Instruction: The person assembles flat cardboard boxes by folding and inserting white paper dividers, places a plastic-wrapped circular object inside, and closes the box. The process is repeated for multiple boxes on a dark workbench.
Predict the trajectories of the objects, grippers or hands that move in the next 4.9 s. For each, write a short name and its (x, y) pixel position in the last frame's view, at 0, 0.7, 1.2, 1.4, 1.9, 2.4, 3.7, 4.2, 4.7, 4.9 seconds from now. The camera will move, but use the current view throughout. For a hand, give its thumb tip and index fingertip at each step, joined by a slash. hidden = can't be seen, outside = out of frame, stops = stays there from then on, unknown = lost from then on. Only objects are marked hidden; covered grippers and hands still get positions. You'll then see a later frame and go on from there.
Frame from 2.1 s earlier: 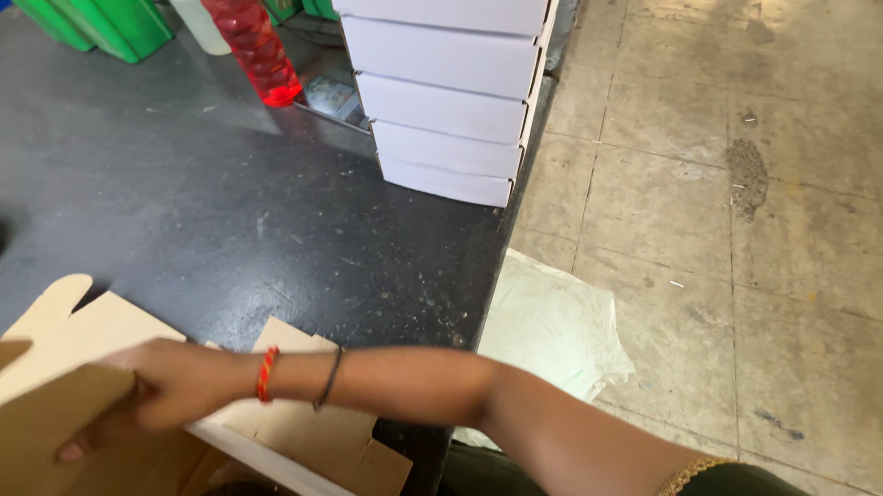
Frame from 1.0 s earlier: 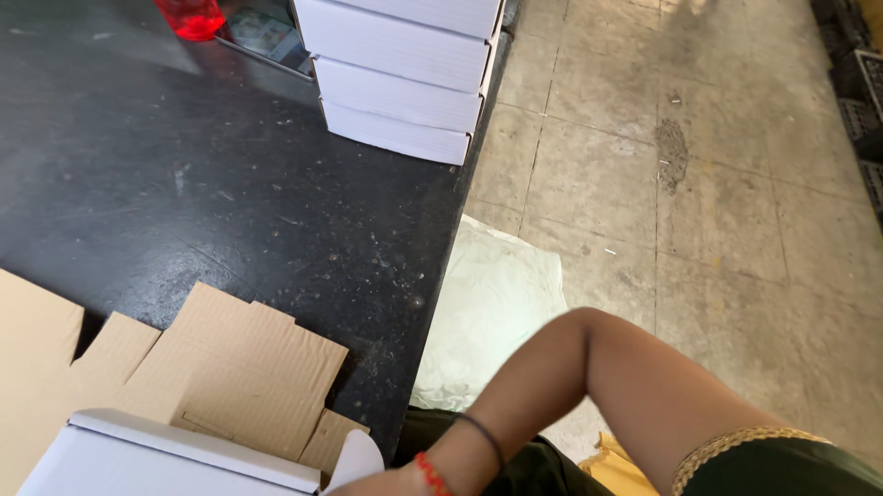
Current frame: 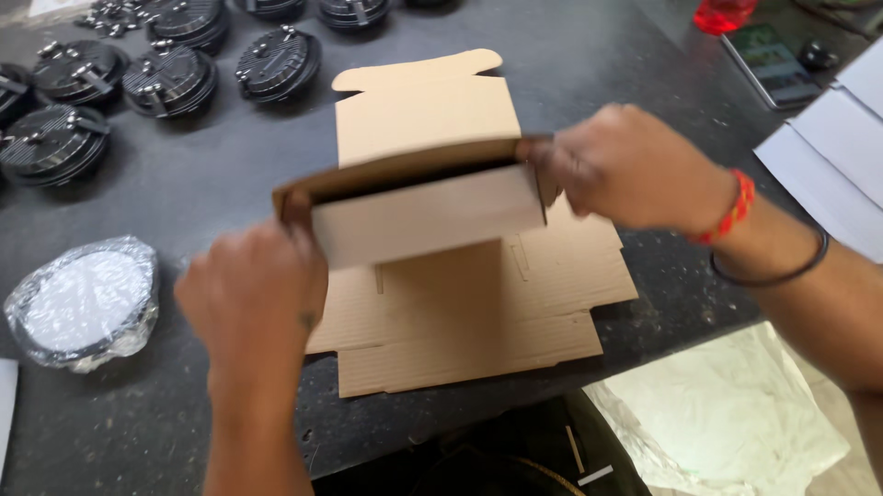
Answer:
white cardboard box: (421, 214) (429, 166) (420, 168) (417, 159) (414, 154) (423, 173) outside outside outside outside
flat brown cardboard box blank: (455, 276) (455, 276) (455, 276) (455, 276) (455, 276) (455, 276) (455, 276) (455, 276) (434, 218) (431, 225)
left hand: (297, 204)/(283, 276) (318, 147)/(305, 204) (393, 197)/(327, 120) (392, 175)/(338, 117) (376, 158)/(335, 141) (373, 193)/(339, 182) outside outside outside (4, 397)/outside
right hand: (539, 166)/(556, 185) (523, 93)/(562, 122) (502, 131)/(510, 68) (479, 145)/(485, 59) (484, 115)/(505, 92) outside (501, 177)/(508, 200) (497, 184)/(505, 206) (519, 185)/(521, 195) (522, 199)/(523, 198)

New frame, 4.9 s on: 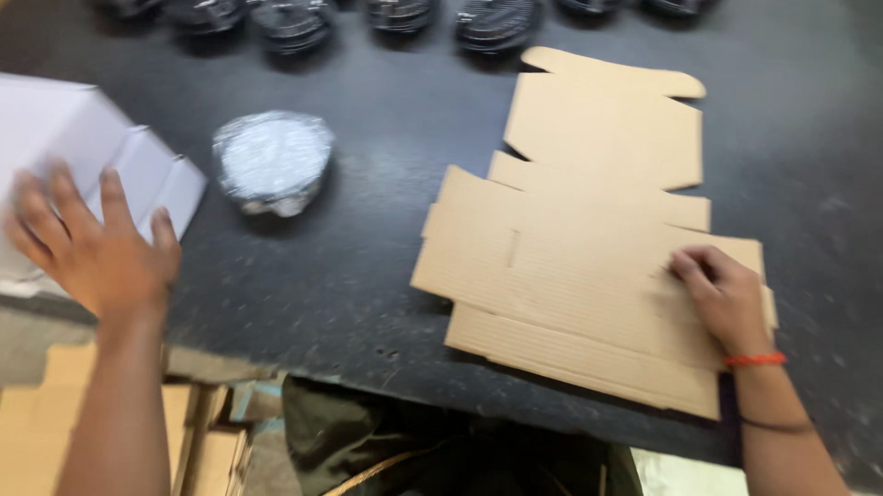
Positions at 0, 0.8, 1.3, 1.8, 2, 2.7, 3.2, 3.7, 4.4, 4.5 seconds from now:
flat brown cardboard box blank: (596, 237) (595, 246) (616, 231) (638, 206) (641, 206) (632, 201) (628, 206) (632, 199) stops
small cardboard strip: hidden (596, 222) (596, 222) (596, 222) (596, 222) (574, 198) (563, 228) (562, 230) (568, 311) (584, 317)
left hand: (172, 207)/(118, 175) (413, 278)/(419, 263) (435, 271)/(445, 261) (456, 166)/(523, 179) (459, 176)/(529, 191) (468, 195)/(507, 200) (468, 204)/(510, 203) (475, 195)/(510, 201) stops
right hand: (677, 250)/(676, 250) (602, 448)/(582, 428) (633, 343)/(632, 331) (619, 321)/(622, 316) (558, 271)/(569, 237) (541, 277)/(556, 227) (536, 285)/(556, 241) (564, 239)/(562, 239) (586, 263)/(572, 282) (585, 235)/(572, 249)

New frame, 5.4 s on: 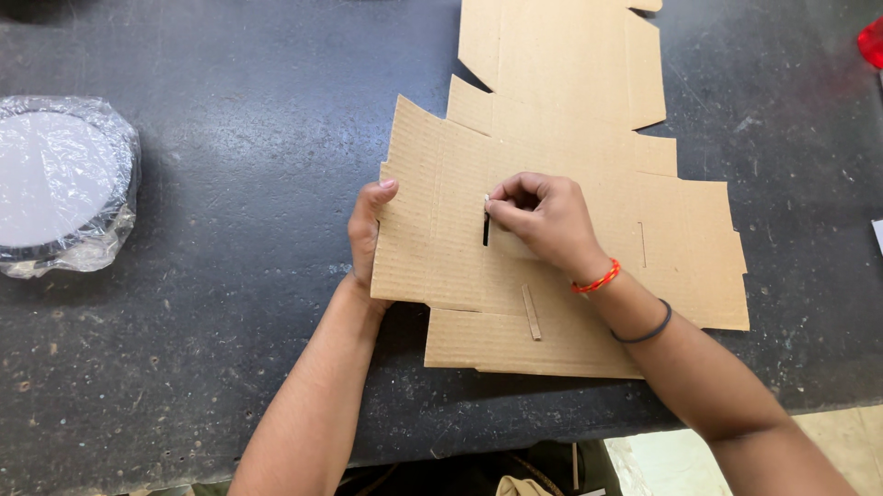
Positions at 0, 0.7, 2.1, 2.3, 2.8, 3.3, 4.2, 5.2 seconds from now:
flat brown cardboard box blank: (563, 179) (562, 181) (564, 180) (566, 185) (557, 180) (440, 185) (452, 179) (473, 191)
small cardboard strip: (531, 313) (531, 313) (531, 313) (517, 464) hidden hidden hidden hidden
left hand: (387, 184)/(437, 177) (389, 183)/(441, 176) (387, 176)/(434, 170) (393, 173)/(439, 164) (335, 185)/(433, 162) (357, 220)/(441, 206) (381, 204)/(464, 195) (299, 184)/(390, 161)
right hand: (492, 204)/(493, 204) (492, 202)/(495, 202) (550, 224)/(541, 212) (564, 427)/(542, 422) (596, 276)/(607, 248) (512, 295)/(517, 262) (555, 277)/(555, 266) (585, 265)/(586, 262)

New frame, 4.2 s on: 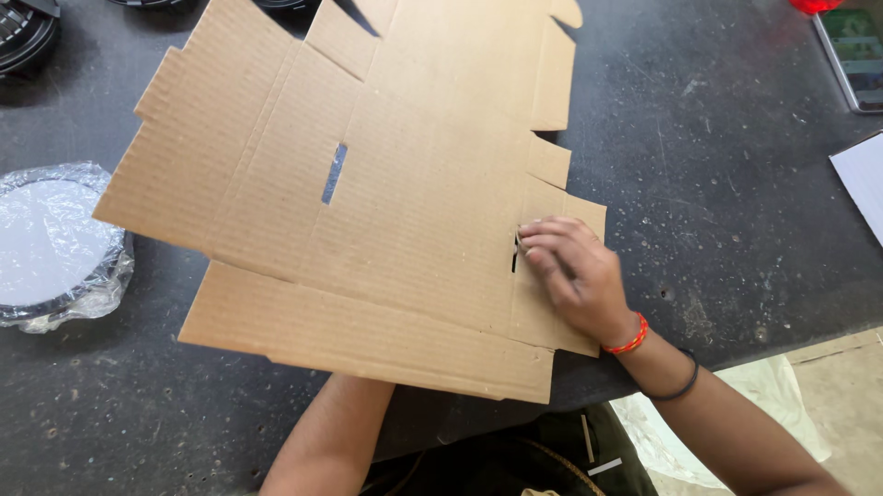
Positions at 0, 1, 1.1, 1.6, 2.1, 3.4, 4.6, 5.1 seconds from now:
flat brown cardboard box blank: (421, 179) (442, 187) (444, 190) (460, 205) (459, 202) (491, 201) stops
left hand: (359, 212)/(436, 193) (281, 205)/(362, 173) (232, 205)/(312, 166) (236, 183)/(300, 156) (244, 180)/(307, 156) (277, 191)/(309, 178) (283, 179)/(314, 177) (279, 186)/(304, 195)
right hand: (532, 253)/(531, 243) (560, 238)/(562, 236) (559, 239)/(564, 236) (606, 216)/(614, 201) (597, 221)/(607, 205) (590, 224)/(603, 207) stops

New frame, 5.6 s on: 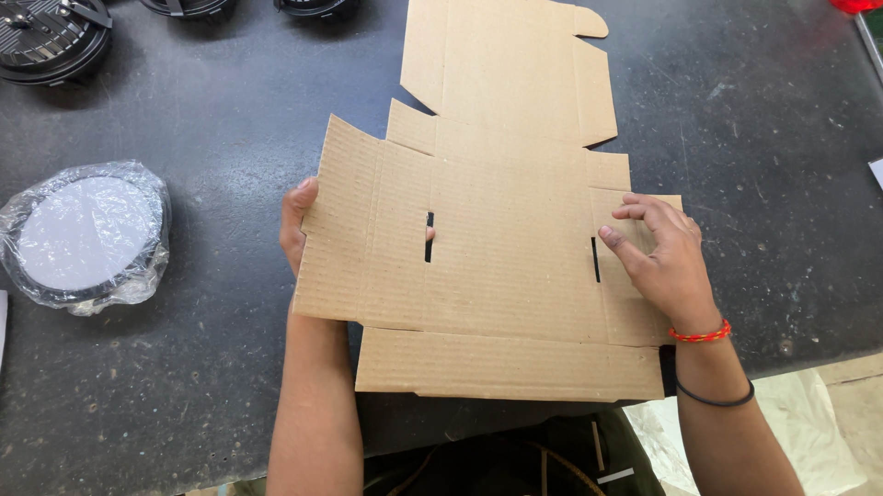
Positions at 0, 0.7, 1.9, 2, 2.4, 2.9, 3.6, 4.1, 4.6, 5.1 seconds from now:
flat brown cardboard box blank: (510, 209) (516, 213) (502, 212) (485, 197) (473, 195) (515, 212) (524, 210) stops
left hand: (307, 183)/(335, 189) (304, 190)/(337, 189) (266, 189)/(306, 179) (311, 169)/(347, 162) (311, 169)/(344, 159) (292, 207)/(335, 187) (311, 211)/(354, 183) (314, 212)/(359, 184) (310, 216)/(358, 185) (309, 214)/(349, 189)
right hand: (603, 232)/(617, 217) (605, 236)/(619, 221) (572, 251)/(593, 235) (565, 252)/(583, 240) (555, 253)/(574, 237) (577, 252)/(594, 233) (584, 248)/(597, 231) stops

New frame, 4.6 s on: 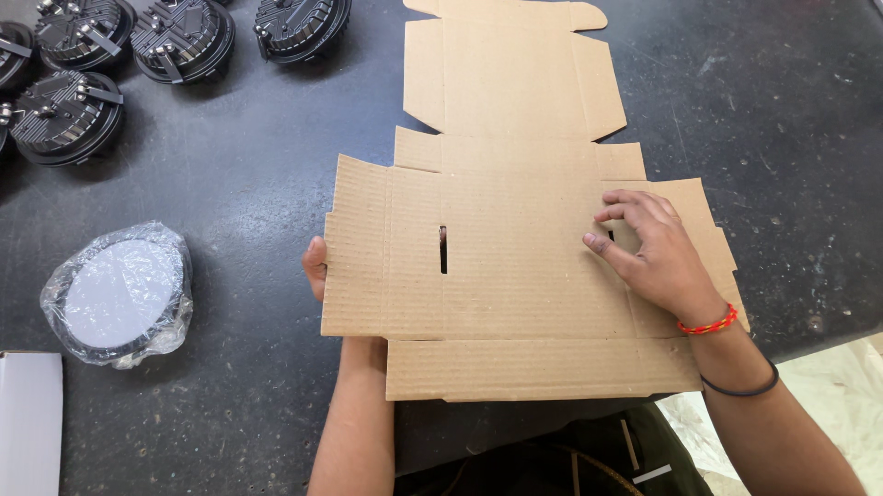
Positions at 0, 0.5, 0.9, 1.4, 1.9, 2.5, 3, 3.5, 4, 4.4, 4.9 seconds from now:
left hand: (317, 249)/(358, 212) (316, 247)/(350, 217) (318, 252)/(353, 216) (318, 248)/(357, 213) (320, 242)/(350, 232) (316, 237)/(356, 213) (326, 230)/(388, 196) (332, 224)/(403, 200) (388, 228)/(428, 228) (427, 230)/(422, 196) (517, 265)/(452, 213)

